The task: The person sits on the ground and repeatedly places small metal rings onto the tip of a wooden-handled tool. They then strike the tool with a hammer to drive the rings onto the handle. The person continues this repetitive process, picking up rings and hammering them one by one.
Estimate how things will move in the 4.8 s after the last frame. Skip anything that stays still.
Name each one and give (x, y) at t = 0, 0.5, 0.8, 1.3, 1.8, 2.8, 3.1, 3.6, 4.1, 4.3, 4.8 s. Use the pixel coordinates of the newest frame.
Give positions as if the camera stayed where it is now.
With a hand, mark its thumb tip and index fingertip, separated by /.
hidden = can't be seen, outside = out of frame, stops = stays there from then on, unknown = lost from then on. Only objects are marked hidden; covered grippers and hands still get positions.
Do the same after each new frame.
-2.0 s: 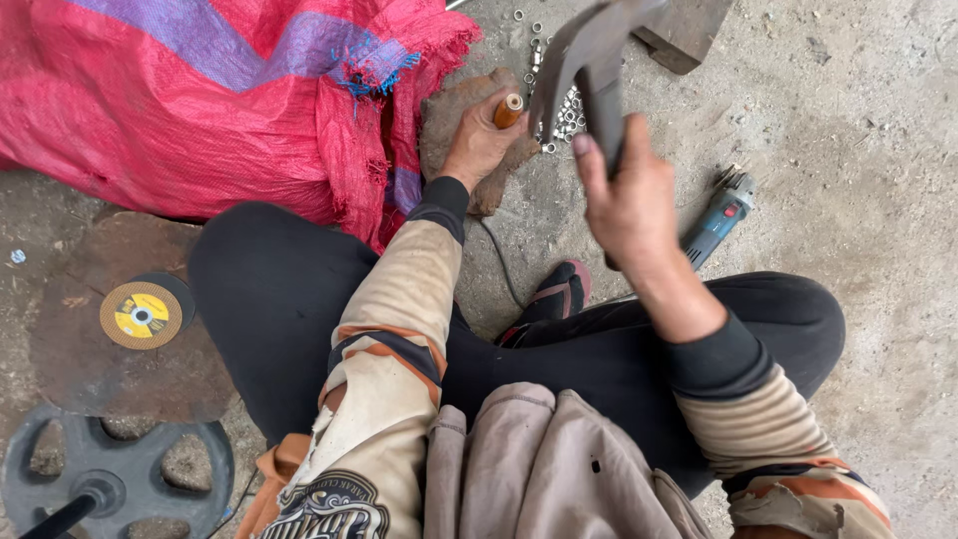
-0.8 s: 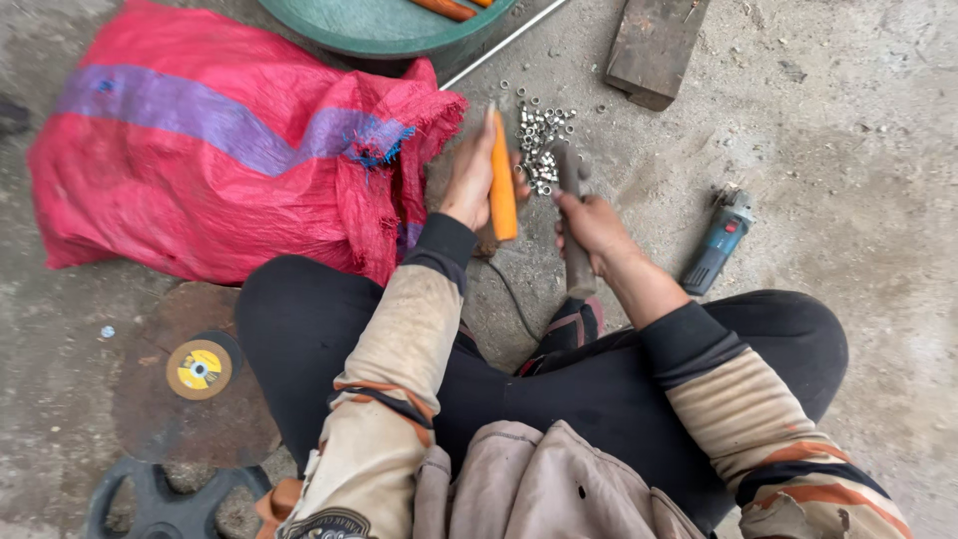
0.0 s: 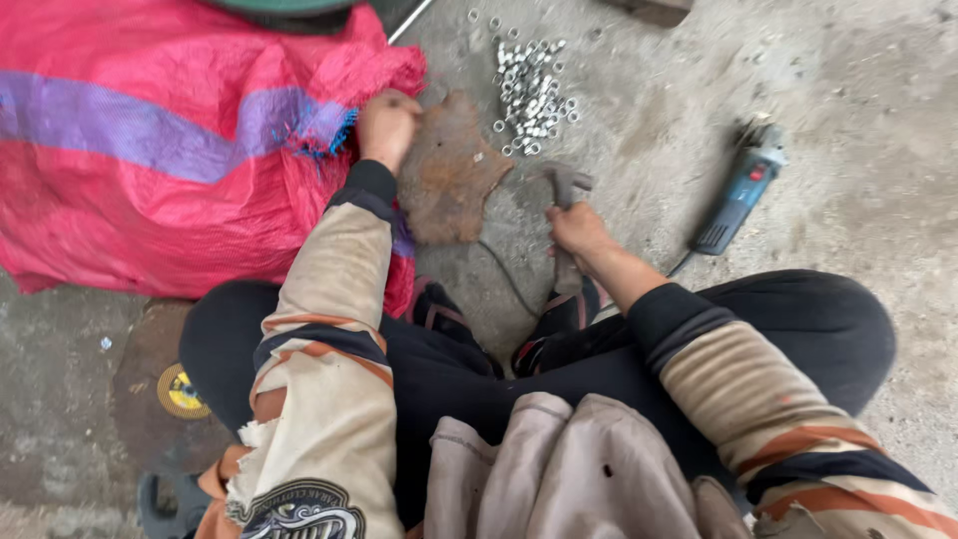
claw hammer: (566, 217) (580, 211) (564, 230) (564, 230) (564, 230) (564, 230) (564, 230) (592, 205) (544, 166) (491, 209) (498, 202)
orange wooden handle: hidden hidden hidden (386, 169) (461, 177) (499, 201) (472, 149) (464, 147) (488, 145) stops
small metal ring: hidden hidden hidden hidden (512, 111) (531, 196) (481, 125) (463, 137) (494, 134) (492, 128) (485, 112)
left hand: (408, 108)/(415, 112) (377, 172)/(374, 169) (387, 198)/(381, 195) (399, 129)/(387, 134) (485, 186)/(467, 150) (515, 221)/(506, 182) (511, 156)/(494, 143) (501, 142)/(480, 153) (513, 144)/(499, 123) (509, 152)/(501, 117) (511, 158)/(502, 120)
right hand: (549, 209)/(555, 227) (564, 220)/(599, 216) (574, 173)/(588, 170) (561, 148)/(570, 132) (520, 123)/(532, 99) (537, 203)/(531, 176) (577, 168)/(590, 178) (581, 191)/(587, 203) (571, 182)/(597, 177) (500, 208)/(535, 197) (504, 206)/(541, 199)

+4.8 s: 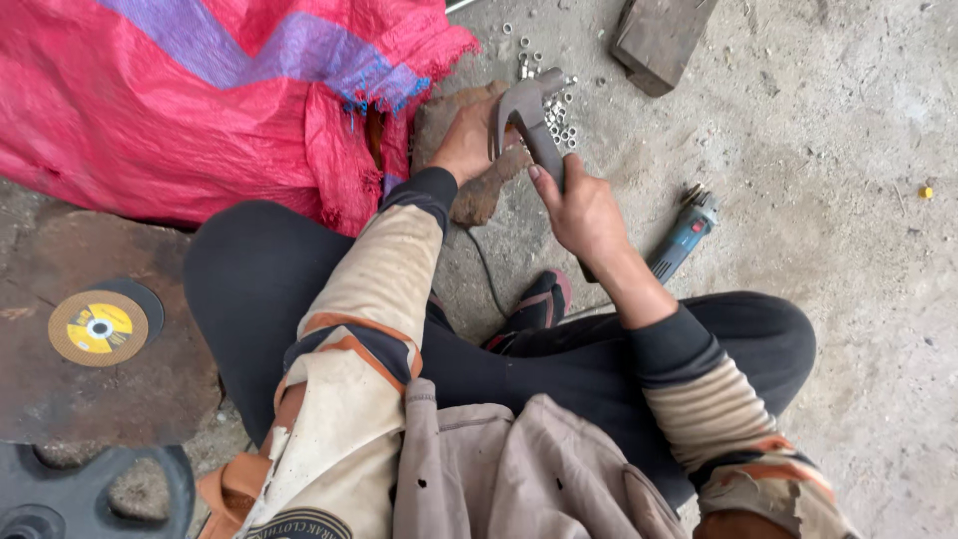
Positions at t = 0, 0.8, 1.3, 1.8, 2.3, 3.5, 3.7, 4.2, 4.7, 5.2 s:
claw hammer: (545, 150) (643, 109) (637, 112) (596, 115) (577, 126) (547, 159) (628, 104) (633, 116) (599, 132) (584, 133)
orange wooden handle: (503, 116) (505, 117) (515, 93) (506, 110) hidden (519, 68) (519, 96) (520, 116) (516, 113) hidden
small metal ring: (517, 80) (526, 41) (520, 84) (513, 103) hidden (529, 41) (530, 82) (532, 106) hidden hidden
left hand: (522, 134)/(523, 95) (539, 78)/(518, 68) (550, 105)/(522, 108) (527, 122)/(530, 105) (524, 125)/(529, 113) (540, 85)/(526, 46) (545, 113)/(533, 97) (539, 133)/(532, 106) (538, 126)/(536, 109) (537, 125)/(537, 92)
right hand: (529, 165)/(559, 170) (621, 113)/(614, 145) (609, 129)/(609, 155) (564, 158)/(588, 161) (542, 154)/(570, 164) (527, 132)/(527, 152) (599, 109)/(598, 125) (601, 159)/(613, 163) (578, 163)/(587, 166) (559, 153)/(581, 162)

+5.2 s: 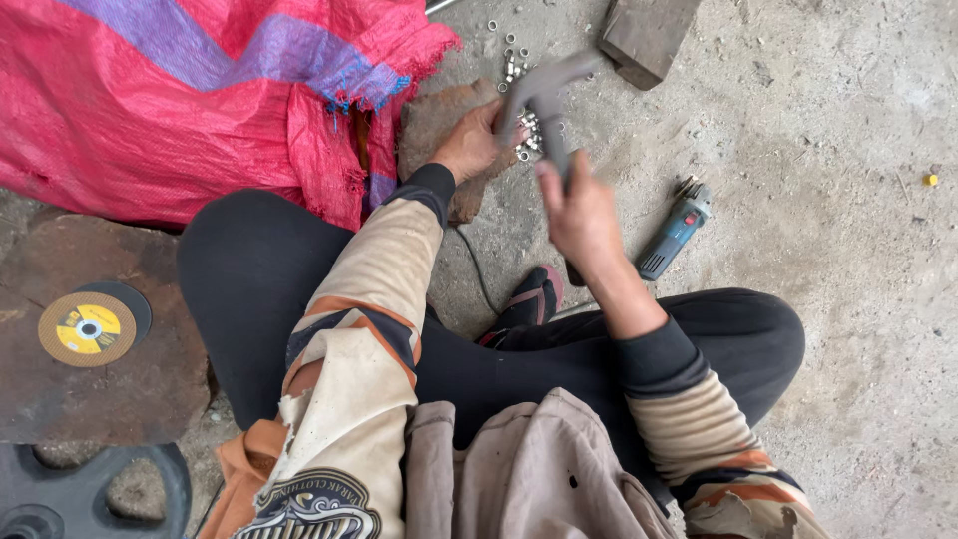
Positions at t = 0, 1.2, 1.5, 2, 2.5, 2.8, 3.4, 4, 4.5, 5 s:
claw hammer: (554, 142) (586, 134) (584, 118) (551, 135) (569, 163) (518, 238) (483, 213) stops
orange wooden handle: hidden (501, 114) (493, 117) (493, 124) (494, 132) (521, 122) (532, 121) (550, 76) hidden hidden
orange-brown wooden handle: hidden hidden hidden hidden hidden hidden hidden hidden (332, 192) (331, 212)
small metal ring: hidden (507, 105) (500, 110) (505, 89) (511, 66) (535, 40) (529, 38) hidden hidden hidden
left hand: (523, 137)/(521, 105) (532, 126)/(509, 130) (519, 128)/(514, 127) (515, 128)/(508, 120) (525, 103)/(501, 84) (545, 75)/(535, 64) (518, 57)/(552, 58) (386, 128)/(393, 133) (364, 200)/(327, 190) (369, 239)/(351, 225)
right hand: (539, 162)/(563, 170) (571, 141)/(572, 162) (570, 160)/(586, 171) (543, 170)/(559, 184) (554, 160)/(557, 183) (495, 199)/(509, 215) (574, 119)/(523, 130) (578, 85)/(573, 93) (548, 159)/(549, 165) (517, 174)/(524, 154)

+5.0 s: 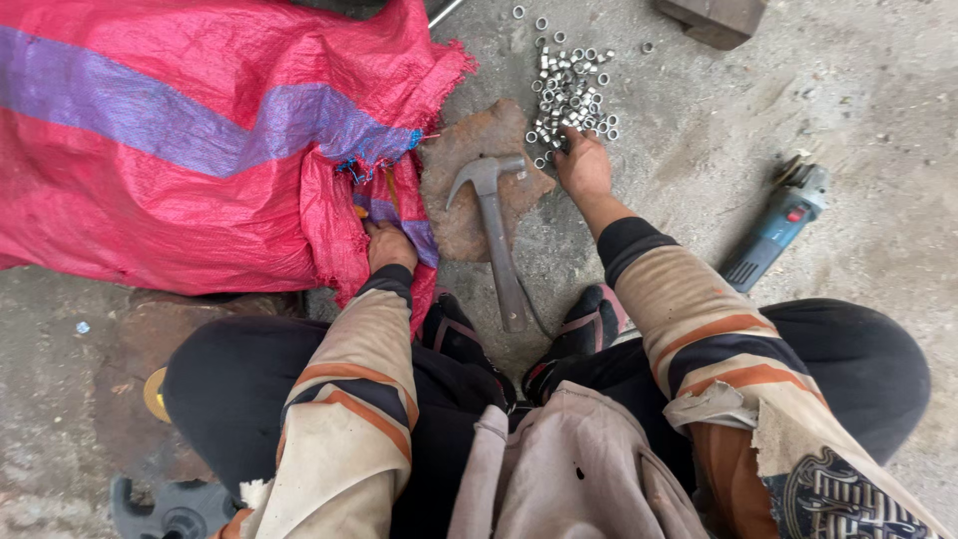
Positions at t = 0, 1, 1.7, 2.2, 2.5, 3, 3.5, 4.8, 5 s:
claw hammer: (495, 235) (495, 235) (495, 235) (495, 235) (495, 235) (495, 235) (532, 203) (561, 236) (579, 236)
orange-brown wooden handle: (361, 213) (360, 188) (463, 187) (481, 269) (485, 267) (497, 261) (462, 149) hidden hidden
small metal ring: hidden (627, 44) (596, 205) (576, 254) (587, 272) (564, 253) (462, 136) hidden hidden
left hand: (402, 236)/(383, 223) (374, 218)/(363, 203) (493, 197)/(469, 177) (549, 271)/(528, 245) (553, 279)/(539, 250) (559, 262)/(551, 229) (503, 135)/(482, 153) (549, 159)/(548, 130) (555, 151)/(548, 131)
right hand: (557, 154)/(565, 129) (628, 25)/(633, 14) (599, 227)/(596, 189) (583, 271)/(582, 238) (584, 294)/(587, 260) (573, 269)/(577, 231) (518, 226)/(553, 192) (554, 251)/(597, 238) (580, 250)/(620, 251)

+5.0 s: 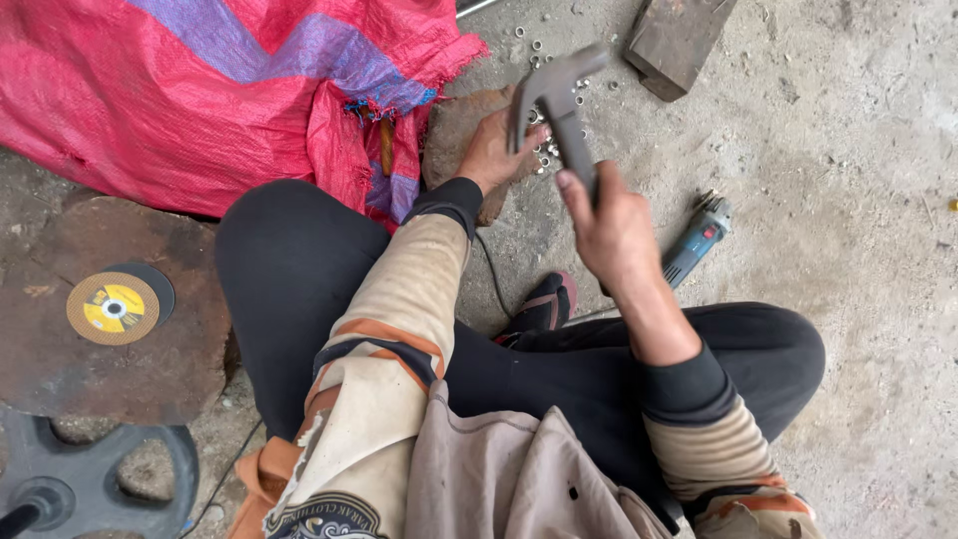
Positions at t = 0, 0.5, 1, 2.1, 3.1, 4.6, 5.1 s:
claw hammer: (573, 150) (568, 157) (580, 161) (623, 136) (582, 144) (507, 224) (483, 211)
orange-brown wooden handle: hidden hidden (510, 114) (519, 118) hidden (544, 140) (556, 134)
small metal ring: hidden hidden hidden (528, 108) hidden (567, 50) (579, 32)
left hand: (540, 132)/(535, 116) (537, 134)/(533, 111) (534, 116)/(518, 86) (539, 126)/(543, 104) (543, 136)/(532, 122) (576, 85)/(572, 80) (555, 41)/(596, 52)
right hand: (566, 178)/(594, 191) (559, 176)/(587, 189) (568, 173)/(587, 195) (604, 176)/(616, 197) (571, 175)/(587, 193) (502, 186)/(512, 178) (480, 192)/(491, 177)

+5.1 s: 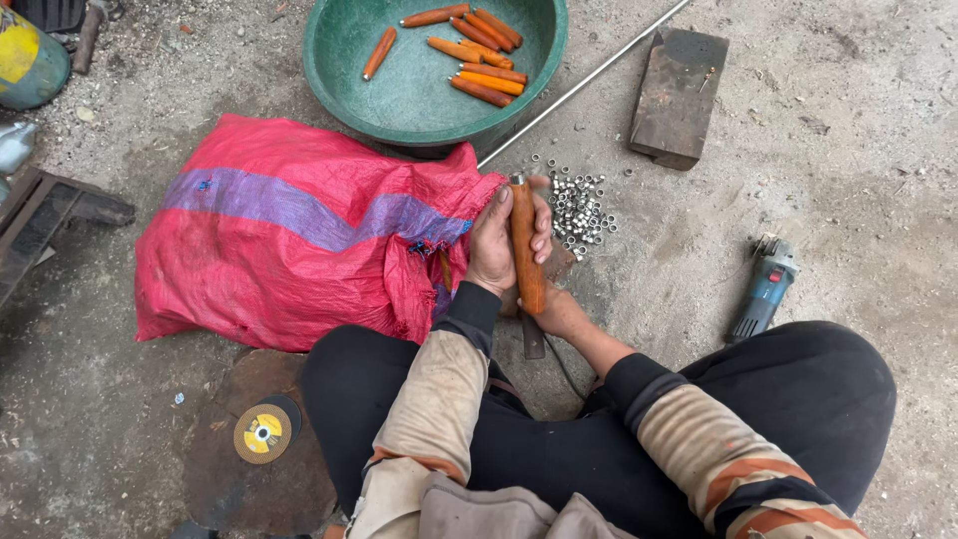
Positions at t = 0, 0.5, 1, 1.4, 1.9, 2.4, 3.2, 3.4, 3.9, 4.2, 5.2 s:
claw hammer: (530, 317) (584, 252) (564, 247) (552, 266) (550, 259) (577, 249) (554, 319) (538, 316) (528, 320) stops
orange-brown wooden handle: (527, 247) (509, 214) (528, 239) (527, 238) (524, 237) (522, 236) (523, 235) (518, 232) (515, 221) (484, 166) hidden
small metal ring: (518, 178) (512, 200) hidden hidden hidden (524, 223) (505, 175) (498, 163) (469, 203) (434, 160) hidden
left hand: (501, 190)/(539, 185) (532, 206)/(522, 201) (553, 239)/(553, 220) (548, 247)/(543, 227) (550, 247)/(542, 232) (543, 236)/(528, 217) (533, 200)/(531, 198) (513, 190)/(517, 189) (502, 208)/(504, 209) (469, 152)/(470, 156) (587, 244)/(567, 243)
right hand: (521, 302)/(530, 288) (568, 248)/(579, 261) (569, 278)/(594, 277) (553, 292)/(581, 288) (552, 285)/(580, 283) (571, 267)/(590, 279) (531, 302)/(554, 298) (531, 319)/(552, 302) (563, 312)/(581, 297) (591, 336)/(601, 331) (606, 296)/(621, 280)

